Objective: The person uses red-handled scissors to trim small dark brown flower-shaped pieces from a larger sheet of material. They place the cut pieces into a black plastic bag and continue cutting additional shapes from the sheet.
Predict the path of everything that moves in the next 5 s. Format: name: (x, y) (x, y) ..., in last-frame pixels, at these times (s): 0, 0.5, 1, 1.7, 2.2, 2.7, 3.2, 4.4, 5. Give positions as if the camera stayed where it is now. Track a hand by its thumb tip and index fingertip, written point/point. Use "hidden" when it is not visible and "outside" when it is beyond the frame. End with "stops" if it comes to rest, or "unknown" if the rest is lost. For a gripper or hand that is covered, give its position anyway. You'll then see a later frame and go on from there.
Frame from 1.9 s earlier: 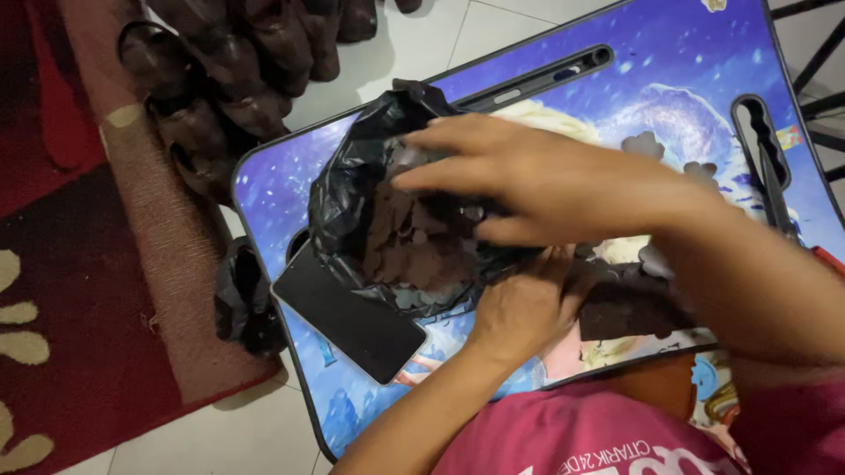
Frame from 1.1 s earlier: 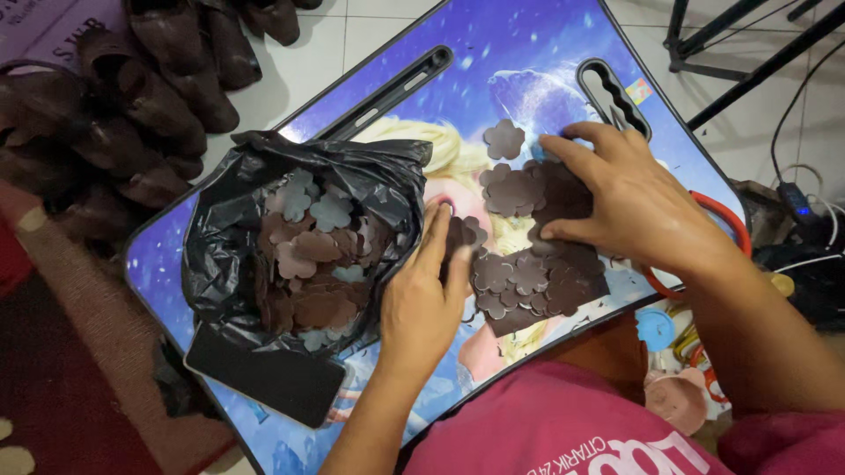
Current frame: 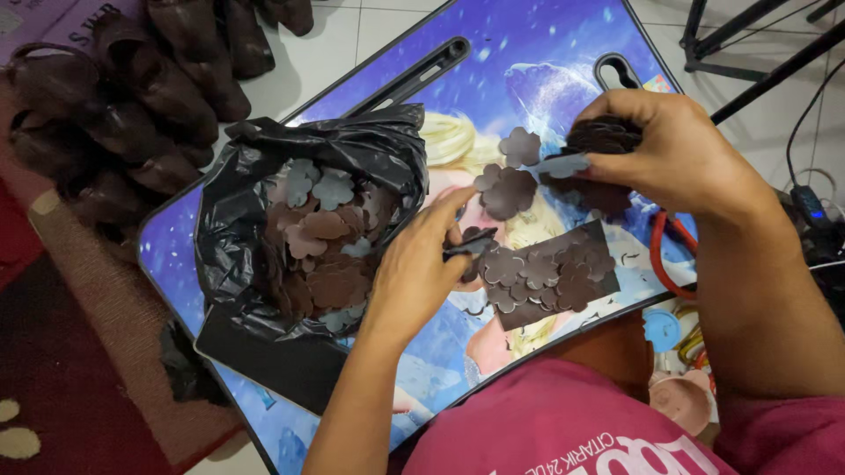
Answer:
black plastic bag of cutouts: (312, 227) (312, 227) (312, 227) (311, 229) (313, 226) (313, 226) (313, 226) (321, 227) (286, 258)
thick stack of brown flower cutouts: (597, 152) (505, 174) (568, 136) (321, 214) (321, 214) (321, 214) (321, 214) hidden hidden
small bunch of brown flower cutouts: (471, 244) (458, 249) (427, 254) hidden hidden hidden hidden hidden hidden
gray flower cutout: (561, 165) (488, 216) (488, 216) (488, 216) (488, 216) (488, 216) (487, 212) hidden hidden
small brown flower cutout: hidden hidden (510, 215) (508, 220) (507, 224) (489, 196) (508, 209) hidden hidden
brown flower cutout: hidden hidden hidden hidden (418, 265) (457, 257) (382, 268) hidden hidden
left hand: (462, 259)/(464, 202) (463, 249)/(462, 214) (430, 253)/(424, 238) (237, 280)/(202, 258) (357, 280)/(348, 263) (459, 261)/(451, 241) (377, 273)/(367, 249) (196, 296)/(182, 290) (152, 329)/(124, 338)
right hand: (571, 166)/(568, 139) (506, 205)/(486, 153) (526, 139)/(528, 111) (305, 231)/(280, 179) (508, 227)/(502, 190) (493, 199)/(494, 184) (493, 227)/(483, 193) (379, 203)/(379, 149) (413, 299)/(406, 278)

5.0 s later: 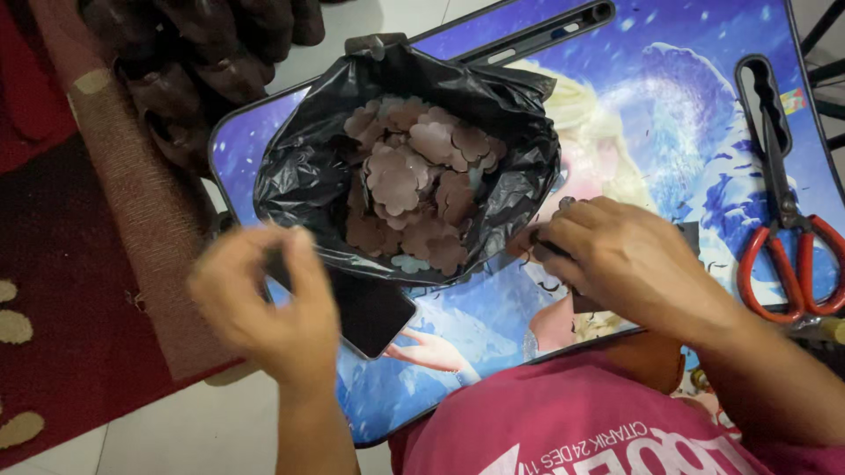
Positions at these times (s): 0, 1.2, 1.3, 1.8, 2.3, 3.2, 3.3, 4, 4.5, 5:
red-handled scissors: (787, 218) (787, 218) (787, 218) (787, 218) (787, 218) (787, 218) (787, 218) (810, 217) (777, 256) (776, 133)
small white cloth: hidden hidden hidden hidden outside outside outside (807, 270) (781, 310) (784, 184)
plastic bottle with yellow cap: hidden (831, 343) (831, 343) outside hidden hidden hidden hidden hidden hidden
left hand: (302, 230)/(280, 231) (483, 297)/(486, 274) (491, 304)/(494, 284) (502, 308)/(505, 288) (511, 305)/(512, 276) (601, 331)/(614, 295) (598, 327)/(611, 289) (593, 309)/(600, 267) (604, 328)/(611, 280) (599, 319)/(599, 274)
right hand: (546, 262)/(540, 240) outside outside outside outside outside outside (790, 272)/(831, 264) (757, 314)/(800, 298) (756, 195)/(808, 174)

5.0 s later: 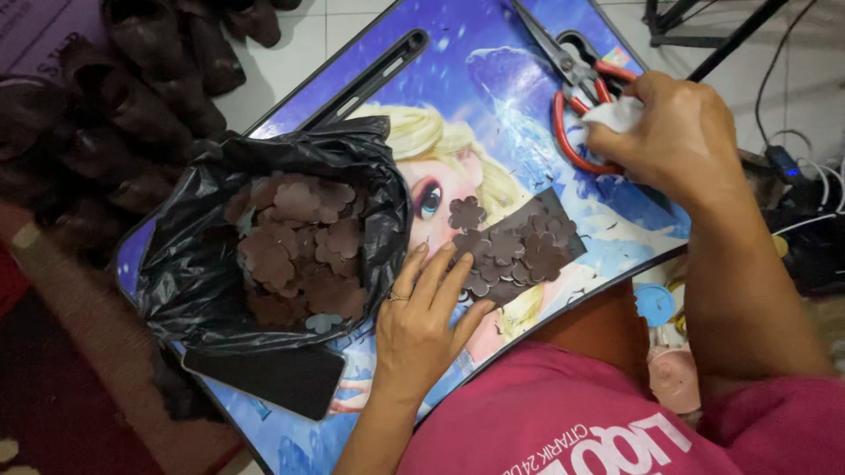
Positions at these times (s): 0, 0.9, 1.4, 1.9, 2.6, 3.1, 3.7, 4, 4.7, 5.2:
red-handled scissors: (577, 75) (624, 99) stops
small white cloth: (613, 117) (539, 329) (694, 313) (791, 267) (806, 276) (807, 298) (765, 253) (747, 276) (758, 268) (757, 268)
plastic bottle with yellow cap: hidden (751, 260) (751, 260) (751, 260) (784, 246) (766, 273) (747, 243) (731, 249) (744, 250) (742, 247)
left hand: (485, 302)/(465, 260) (518, 334)/(517, 321) (522, 333)/(520, 311) (503, 327)/(502, 305) (553, 329)/(543, 273) (547, 324)/(544, 280) (535, 276)/(529, 264) (481, 295)/(470, 273) (541, 240)/(542, 212) (555, 241)/(545, 200)
right hand: (592, 136)/(631, 101) (554, 338)/(549, 321) (737, 283)/(730, 277) (795, 276)/(802, 275) (841, 252)/outside (838, 249)/(827, 252) (741, 244)/(767, 237) (753, 250)/(764, 244) (766, 248)/(773, 241) (765, 242)/(774, 239)

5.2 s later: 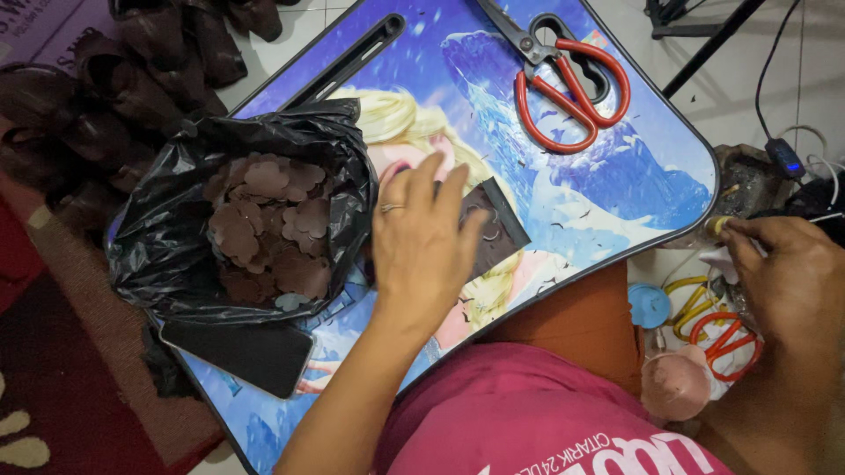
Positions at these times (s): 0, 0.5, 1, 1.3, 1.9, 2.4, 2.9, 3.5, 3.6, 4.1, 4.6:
brown rectangular sheet: (486, 231) (465, 237) (427, 240) (427, 240) (442, 217) (532, 239) stops
small white cloth: (720, 259) (721, 258) (716, 258) (717, 253) (721, 238) (739, 235) (789, 250) (722, 223) (713, 232) (719, 237) (696, 240)
plastic bottle with yellow cap: (695, 234) (700, 233) (693, 233) (695, 228) (708, 220) (728, 215) (730, 229) hidden hidden hidden hidden
left hand: (475, 217)/(460, 171) (458, 208)/(454, 197) (364, 235)/(356, 232) (471, 283)/(459, 249) (434, 281)/(430, 265) (483, 240)/(469, 202) (436, 246)/(440, 219) (422, 242)/(421, 233) (431, 246)/(425, 231) (428, 240)/(423, 222) (443, 283)/(436, 275)
right hand: (728, 231)/(738, 227) (729, 232)/(739, 227) (725, 234)/(736, 225) (726, 228)/(736, 222) (732, 228)/(734, 219) (720, 212)/(756, 198) (822, 203)/(830, 194) (713, 225)/(721, 210) (716, 229)/(725, 214) (734, 214)/(742, 196) (709, 216)/(717, 198)

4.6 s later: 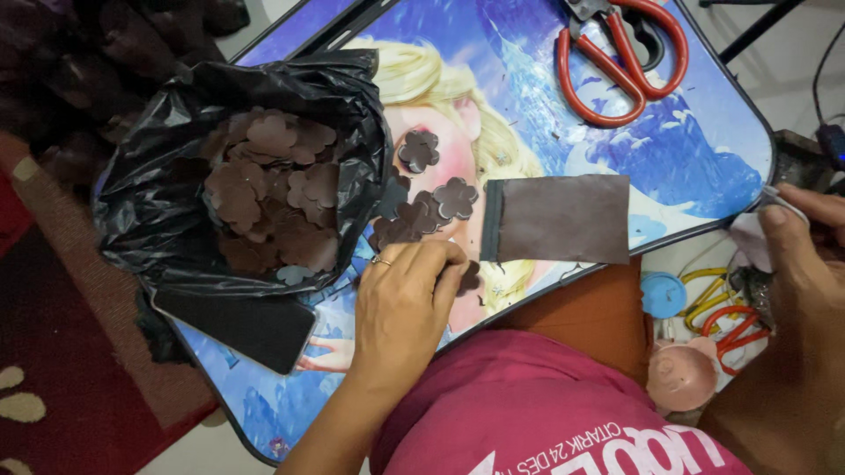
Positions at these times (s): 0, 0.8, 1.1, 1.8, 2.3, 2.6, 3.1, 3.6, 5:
brown rectangular sheet: (556, 219) (556, 219) (556, 219) (556, 219) (556, 219) (556, 219) (556, 219) (559, 215) (534, 222)
small white cloth: (754, 235) (506, 183) (505, 179) (519, 211) (506, 221) (492, 222) (496, 224) (536, 243) (481, 230)
brown flower cutout with gray back: (466, 276) (511, 211) (501, 204) (506, 209) (504, 208) (506, 207) (505, 207) (510, 212) hidden
left hand: (466, 269)/(458, 259) (498, 233)/(502, 202) (484, 224)/(487, 194) (479, 233)/(488, 204) (479, 221)/(483, 205) (478, 221)/(485, 204) (479, 220)/(484, 203) (465, 231)/(483, 204) (483, 274)/(476, 227)
right hand: (775, 209)/(786, 189) (527, 202)/(514, 177) (533, 213)/(511, 175) (542, 233)/(525, 209) (525, 236)/(512, 216) (509, 245)/(494, 221) (515, 245)/(501, 223) (536, 229)/(527, 211) (479, 216)/(465, 204)

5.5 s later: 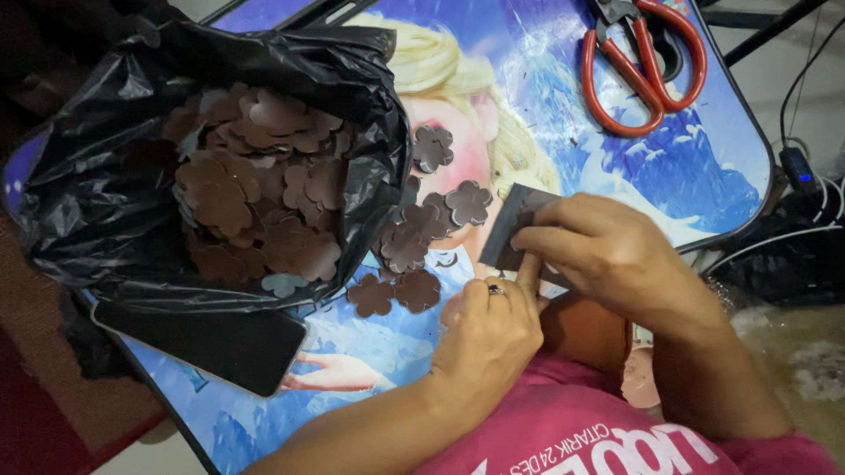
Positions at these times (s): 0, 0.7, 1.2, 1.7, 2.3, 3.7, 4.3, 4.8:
brown rectangular sheet: (541, 235) (553, 241) (543, 238) (547, 238) (558, 238) stops
small white cloth: hidden hidden (526, 230) (572, 248) (574, 255) (601, 242) stops
brown flower cutout with gray back: hidden hidden hidden (529, 234) (536, 233) (595, 302) hidden hidden
left hand: (527, 300)/(518, 249) (533, 303)/(511, 282) (540, 299)/(529, 247) (542, 296)/(532, 245) (542, 283)/(538, 247) (557, 308)/(591, 316) (395, 200)/(385, 176) (440, 221)/(438, 209)
right hand: (543, 261)/(521, 236) (537, 266)/(516, 239) (543, 240)/(532, 223) (569, 228)/(573, 214) (565, 240)/(575, 229) (603, 209)/(609, 202) (607, 210)/(613, 210) (611, 209)/(617, 207)

